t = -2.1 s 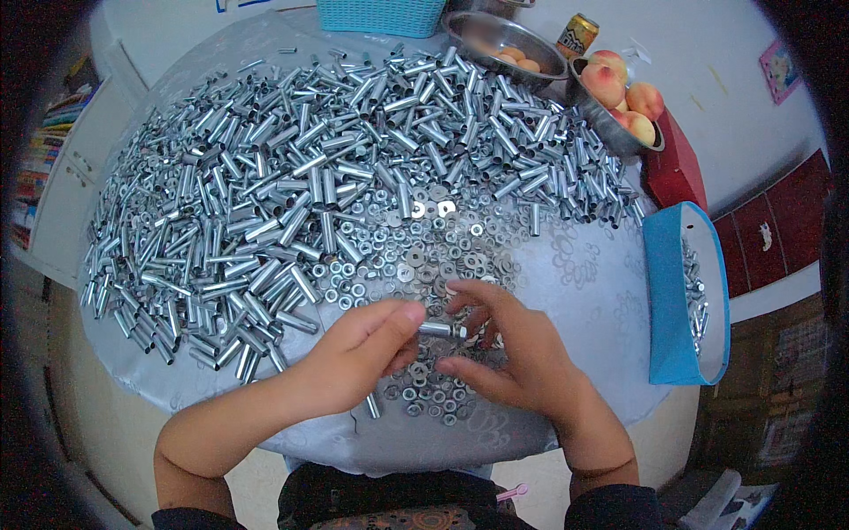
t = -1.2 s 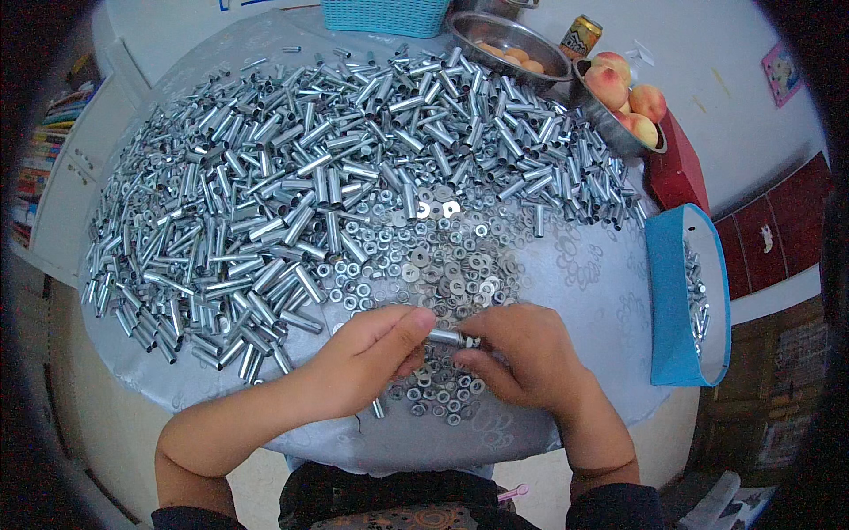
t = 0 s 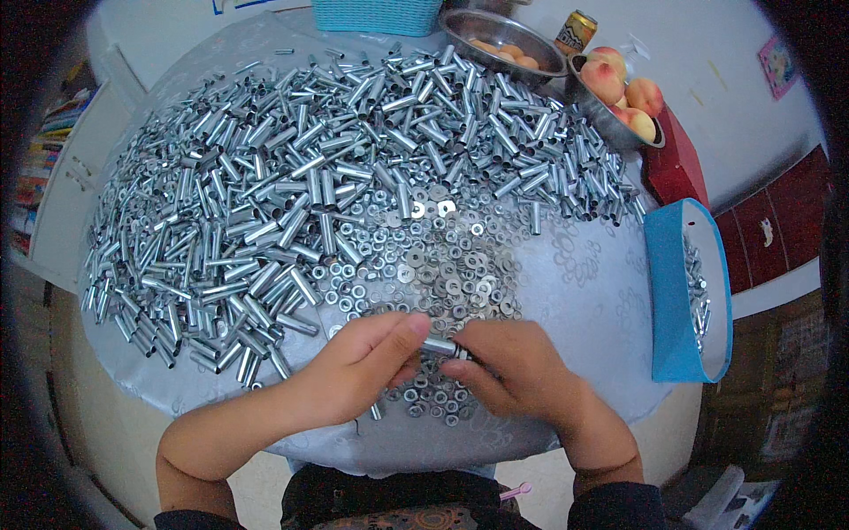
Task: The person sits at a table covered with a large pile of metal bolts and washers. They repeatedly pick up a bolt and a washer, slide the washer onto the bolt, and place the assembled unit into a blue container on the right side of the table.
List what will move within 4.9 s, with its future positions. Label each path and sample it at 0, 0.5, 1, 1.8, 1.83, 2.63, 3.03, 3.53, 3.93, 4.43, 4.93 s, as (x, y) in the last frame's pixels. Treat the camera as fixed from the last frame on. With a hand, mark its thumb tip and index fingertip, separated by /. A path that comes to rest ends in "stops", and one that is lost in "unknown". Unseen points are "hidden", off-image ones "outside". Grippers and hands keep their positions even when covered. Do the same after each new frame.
assembled sleeve anchor bolt: (442, 347) (444, 372) hidden hidden hidden hidden hidden hidden hidden hidden hidden
threaded metal bolt: hidden hidden hidden hidden hidden hidden hidden (360, 259) (365, 264) (382, 286) (435, 303)
metal sleeve tube: hidden hidden hidden hidden hidden (400, 286) (400, 286) (408, 298) (411, 307) (420, 303) (433, 314)
left hand: (422, 324)/(413, 365) (424, 396)/(410, 363) (431, 378)/(413, 289) (361, 284)/(366, 239) (353, 276)/(358, 230) (324, 265)/(333, 239) (318, 270)/(336, 238) (351, 275)/(356, 252) (356, 280)/(356, 259) (373, 304)/(374, 279) (403, 303)/(405, 275)
right hand: (443, 368)/(458, 354) (458, 331)/(497, 381) (722, 232)/(696, 204) (574, 225)/(560, 224) (575, 226)/(561, 223) (475, 307)/(479, 293) (452, 339)/(440, 322) (434, 340)/(420, 315) (439, 342)/(430, 325) (437, 330)/(426, 296) (451, 319)/(448, 296)

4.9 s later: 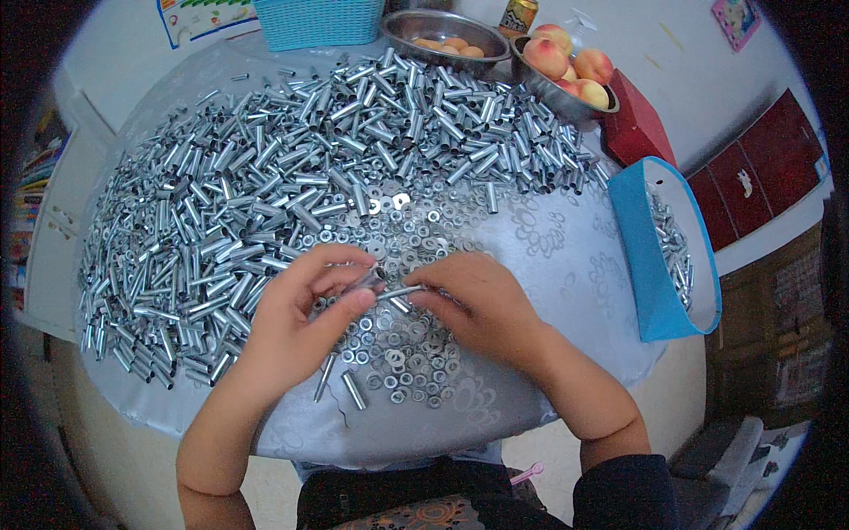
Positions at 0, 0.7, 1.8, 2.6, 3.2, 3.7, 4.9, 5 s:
threaded metal bolt: (401, 291) (416, 299) hidden (392, 332) (391, 319) (392, 321) (389, 299) (389, 299)
metal sleeve tube: (361, 282) (369, 290) (401, 309) (389, 317) (390, 315) (391, 317) (394, 301) (394, 301)
left hand: (366, 294)/(365, 267) (366, 285)/(370, 270) (391, 316)/(408, 296) (384, 302)/(392, 280) (385, 301)/(389, 284) (387, 305)/(389, 286) (368, 288)/(373, 288) (368, 286)/(373, 289)
right hand: (419, 305)/(412, 283) (440, 303)/(438, 282) (423, 338)/(396, 275) (480, 290)/(473, 268) (463, 281)/(452, 257) (464, 278)/(466, 261) (428, 324)/(422, 308) (429, 321)/(422, 306)

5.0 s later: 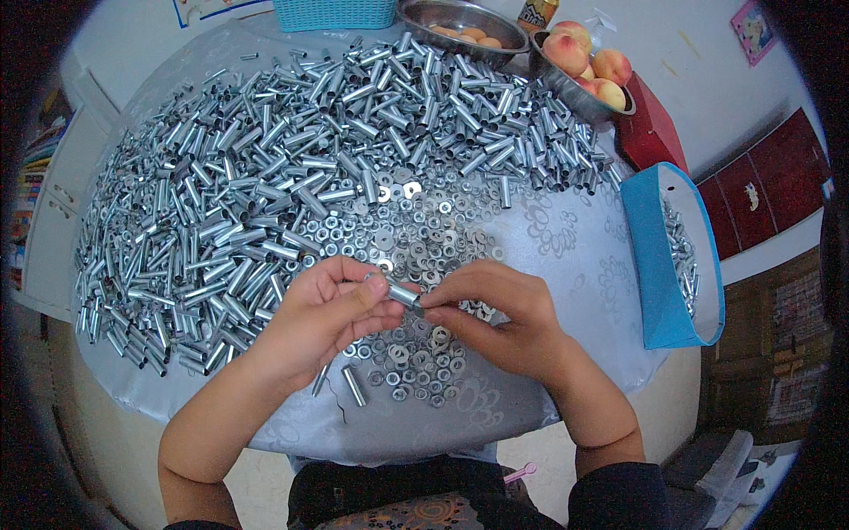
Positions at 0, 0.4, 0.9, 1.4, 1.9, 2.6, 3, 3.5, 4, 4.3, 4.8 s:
threaded metal bolt: (395, 291) (396, 292) (407, 299) (398, 316) hidden hidden hidden hidden hidden hidden hidden
metal sleeve tube: (401, 294) (400, 293) (410, 299) (401, 313) (389, 303) (402, 293) (405, 293) (407, 295) (414, 302) (420, 319) (411, 304)
flat metal washer: hidden hidden hidden hidden hidden hidden hidden hidden (427, 275) (441, 309) (432, 293)
left hand: (374, 277)/(379, 280) (372, 278)/(377, 281) (386, 282)/(389, 305) (378, 279)/(376, 343) (364, 290)/(382, 336) (400, 312)/(405, 315) (404, 315)/(396, 321) (407, 318)/(397, 326) (412, 331)/(402, 321) (413, 341)/(404, 319) (405, 329)/(398, 309)
right hand: (437, 318)/(431, 301) (437, 308)/(430, 285) (440, 314)/(430, 283) (445, 310)/(427, 279) (436, 309)/(421, 282) (444, 304)/(430, 287) (442, 304)/(432, 287) (437, 301)/(434, 284) (442, 289)/(441, 267) (446, 304)/(447, 277) (449, 307)/(450, 281)

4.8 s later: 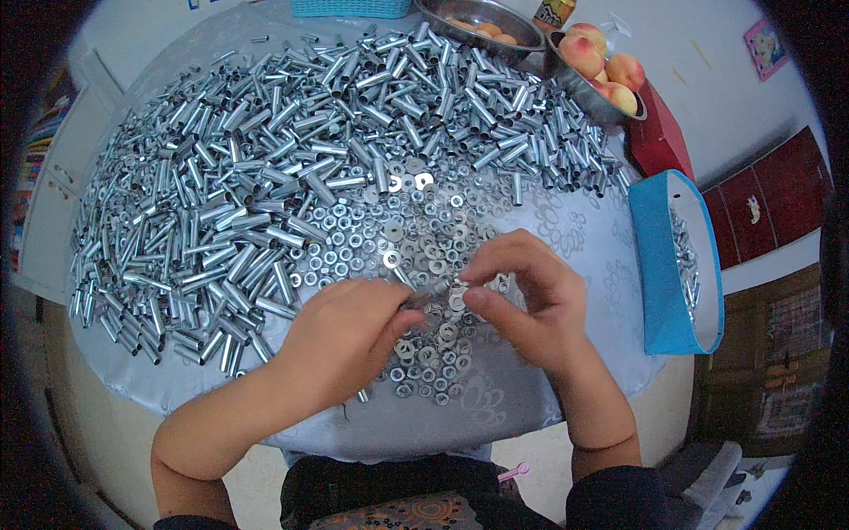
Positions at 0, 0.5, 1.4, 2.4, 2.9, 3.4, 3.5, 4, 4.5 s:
right hand: (461, 303)/(463, 276) (448, 301)/(443, 282) (444, 308)/(442, 284) (462, 307)/(457, 288) (449, 322)/(445, 301) (466, 285)/(466, 266) (465, 290)/(466, 270) (468, 298)/(457, 273) (473, 299)/(457, 269)

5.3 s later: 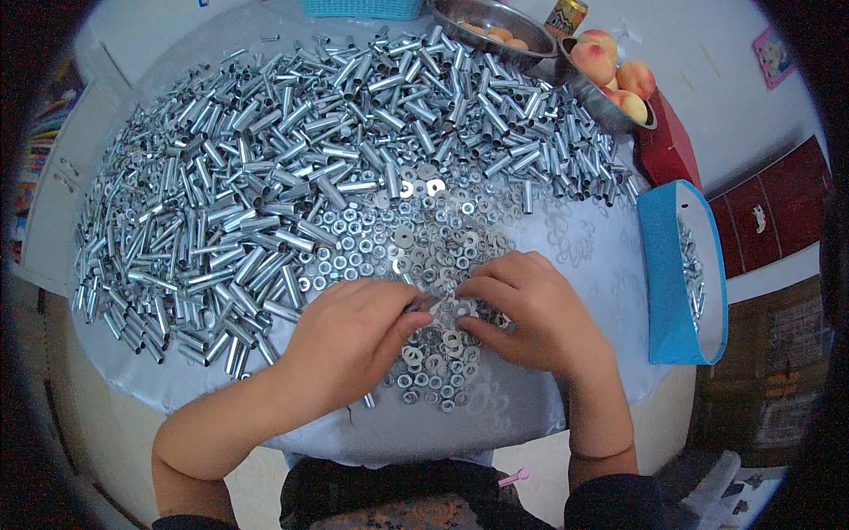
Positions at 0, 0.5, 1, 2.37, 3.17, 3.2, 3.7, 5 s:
metal sleeve tube: (423, 302) (423, 294) (423, 301) (432, 303) (429, 290) (428, 291) (433, 297) (443, 317)
metal hex nut: hidden hidden hidden (460, 291) (475, 290) (479, 290) (468, 294) (470, 315)
right hand: (475, 321)/(473, 294) (458, 308)/(455, 279) (463, 314)/(466, 293) (467, 311)/(463, 282) (478, 309)/(477, 274) (480, 308)/(480, 273) (469, 315)/(474, 272) (463, 331)/(477, 311)

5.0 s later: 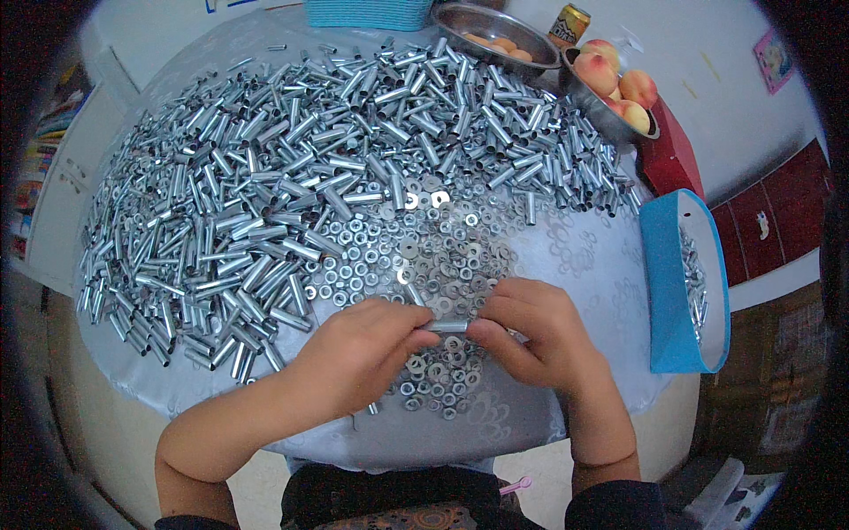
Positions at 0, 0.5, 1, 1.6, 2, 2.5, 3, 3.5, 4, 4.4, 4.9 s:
metal sleeve tube: (447, 326) (446, 323) (445, 323) (442, 319) (444, 320) (442, 332) (441, 326) (439, 323) (439, 332) (436, 323) (427, 346)
flat metal washer: hidden (469, 321) (471, 323) (469, 322) (467, 321) (469, 325) (471, 329) (470, 324) (468, 324) (466, 324) (452, 349)
metal hex nut: (474, 325) (475, 320) (479, 323) (477, 322) (475, 321) (478, 325) (480, 330) (478, 326) (475, 326) (473, 325) (458, 348)
left hand: (426, 344)/(426, 322) (426, 344)/(424, 319) (425, 344)/(428, 320) (422, 334)/(422, 312) (423, 335)/(423, 313) (423, 344)/(428, 320) (422, 341)/(428, 314) (419, 337)/(420, 314) (433, 355)/(424, 331) (427, 340)/(417, 313) (414, 314)/(394, 355)
right hand: (466, 340)/(481, 320) (468, 335)/(481, 325) (467, 336)/(487, 329) (465, 325)/(483, 318) (454, 344)/(471, 315) (462, 352)/(475, 332) (463, 354)/(470, 333) (455, 347)/(474, 337) (461, 334)/(468, 330) (453, 345)/(466, 327) (444, 369)/(444, 332)

